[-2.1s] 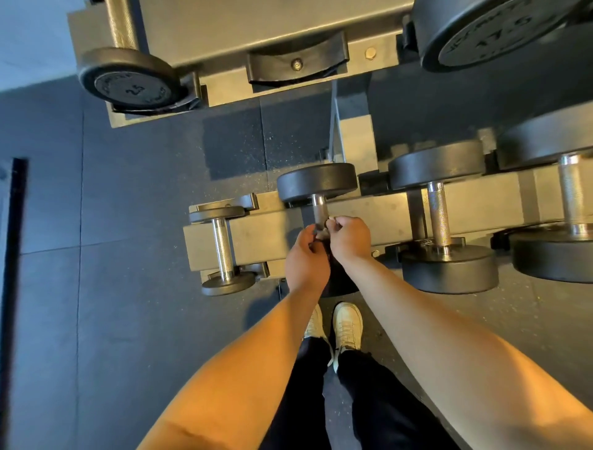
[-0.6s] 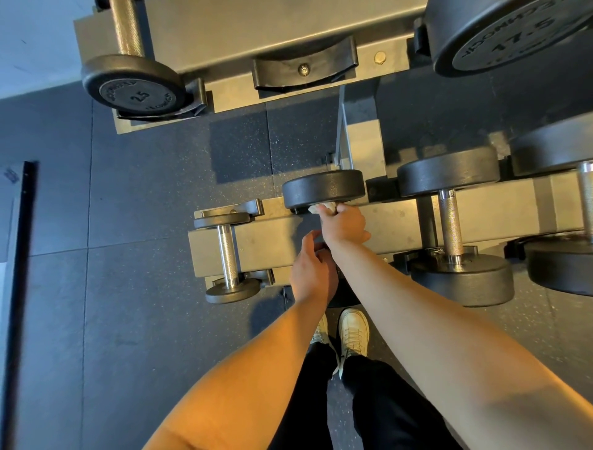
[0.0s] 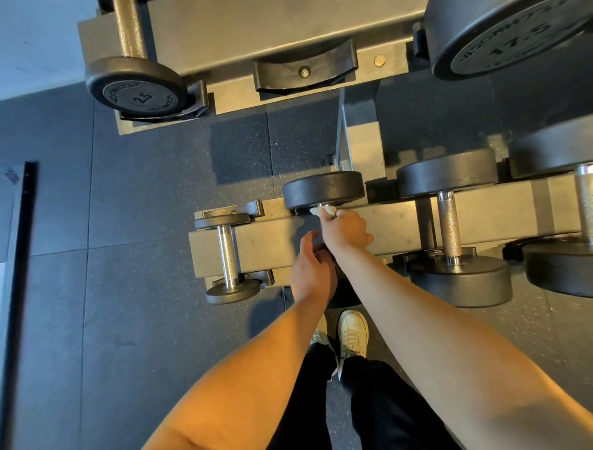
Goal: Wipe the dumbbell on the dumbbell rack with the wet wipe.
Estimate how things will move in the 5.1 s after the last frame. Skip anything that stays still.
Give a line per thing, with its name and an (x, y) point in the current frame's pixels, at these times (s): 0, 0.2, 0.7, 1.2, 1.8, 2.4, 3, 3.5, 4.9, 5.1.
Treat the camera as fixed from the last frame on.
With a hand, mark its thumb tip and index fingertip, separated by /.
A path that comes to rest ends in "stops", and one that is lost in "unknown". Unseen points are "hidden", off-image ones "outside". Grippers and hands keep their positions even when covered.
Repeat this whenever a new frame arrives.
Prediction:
white wet wipe: (323, 211) (331, 219) (328, 220) (345, 238) (342, 207) (322, 238) (327, 233) (303, 249) (204, 254) (217, 253)
left hand: (320, 250)/(314, 231) (320, 250)/(313, 230) (318, 248)/(314, 228) (304, 249)/(305, 238) (309, 250)/(309, 233) (328, 246)/(325, 230) (320, 246)/(326, 254) (299, 266)/(306, 280) (200, 262)/(202, 251) (220, 259)/(227, 247)
right hand: (325, 207)/(329, 222) (333, 221)/(336, 232) (330, 211)/(330, 220) (327, 263)/(338, 264) (330, 215)/(337, 227) (335, 248)/(331, 254) (342, 248)/(338, 229) (309, 251)/(306, 240) (210, 256)/(209, 246) (229, 248)/(221, 243)

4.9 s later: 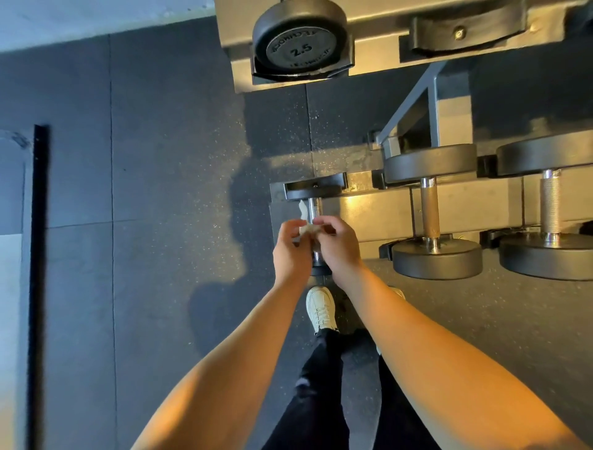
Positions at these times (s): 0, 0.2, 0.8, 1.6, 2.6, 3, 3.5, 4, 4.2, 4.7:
white wet wipe: (309, 225) (317, 225) (317, 215) (320, 239) (318, 248) (311, 223) (321, 210) (325, 209) (319, 202) (317, 201)
left hand: (304, 234)/(305, 223) (321, 232)/(324, 220) (307, 220)/(315, 224) (310, 243)/(317, 252) (316, 249)/(317, 265) (306, 223)/(296, 224) (318, 223)/(310, 210) (321, 233)/(311, 215) (320, 231)/(307, 213) (317, 230)/(303, 213)
right hand: (316, 228)/(314, 218) (331, 220)/(322, 215) (327, 221)/(327, 205) (331, 236)/(326, 220) (333, 238)/(329, 226) (319, 232)/(326, 229) (308, 205)/(315, 207) (312, 209)/(317, 220) (310, 197)/(315, 207) (308, 198)/(314, 208)

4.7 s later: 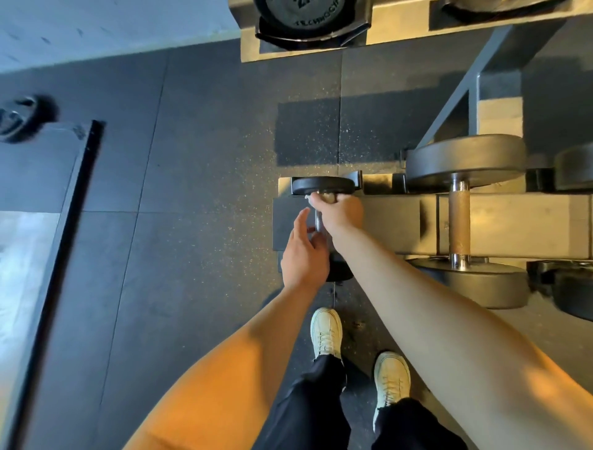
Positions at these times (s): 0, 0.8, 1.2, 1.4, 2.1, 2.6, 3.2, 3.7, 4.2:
white wet wipe: (324, 198) (327, 202) (328, 199) (325, 197) (323, 199) (318, 233) (330, 252) (324, 251) (314, 254)
left hand: (318, 228)/(305, 206) (325, 231)/(312, 203) (326, 230)/(314, 203) (323, 230)/(314, 202) (308, 235)/(299, 211) (300, 233)/(301, 214) (303, 258)/(306, 245) (306, 252)/(308, 239) (303, 249)/(311, 245)
right hand: (313, 191)/(320, 205) (316, 197)/(321, 214) (325, 194)/(324, 208) (316, 193)/(322, 205) (312, 194)/(320, 211) (309, 231)/(314, 250) (324, 258)/(331, 263) (327, 255)/(325, 269) (311, 274)/(316, 248)

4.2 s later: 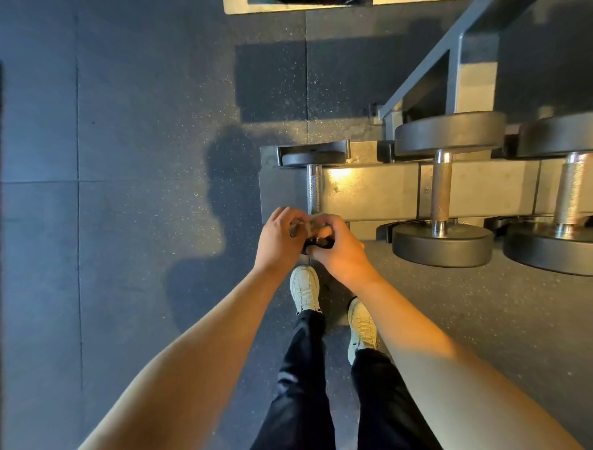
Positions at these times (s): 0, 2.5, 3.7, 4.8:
white wet wipe: (310, 229) (303, 178) (318, 210) (337, 225)
left hand: (299, 225)/(306, 220) (305, 179)/(308, 175) (301, 222)/(307, 207) (305, 225)/(315, 222)
right hand: (310, 249)/(312, 223) (320, 201)/(309, 204) (331, 222)/(316, 220) (346, 230)/(339, 233)

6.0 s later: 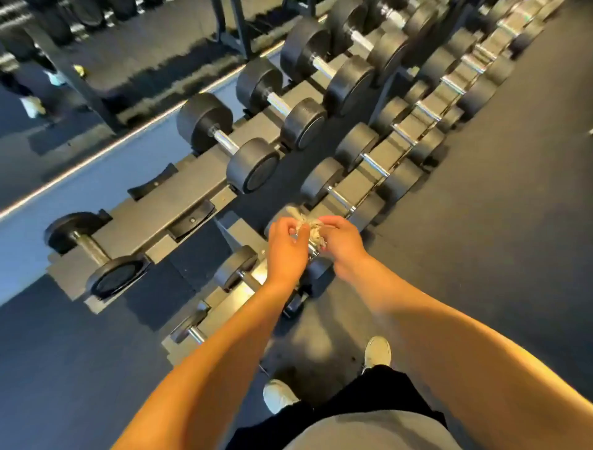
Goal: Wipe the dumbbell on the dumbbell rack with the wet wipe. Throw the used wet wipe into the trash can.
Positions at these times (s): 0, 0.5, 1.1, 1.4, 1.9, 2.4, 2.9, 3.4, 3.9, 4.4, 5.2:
white wet wipe: (309, 228) (501, 162) outside outside outside outside outside outside outside outside outside
left hand: (305, 227)/(301, 231) (488, 159)/(491, 154) outside outside outside outside outside outside outside outside outside
right hand: (319, 236)/(314, 224) (515, 159)/(517, 150) outside outside outside outside outside outside outside outside outside

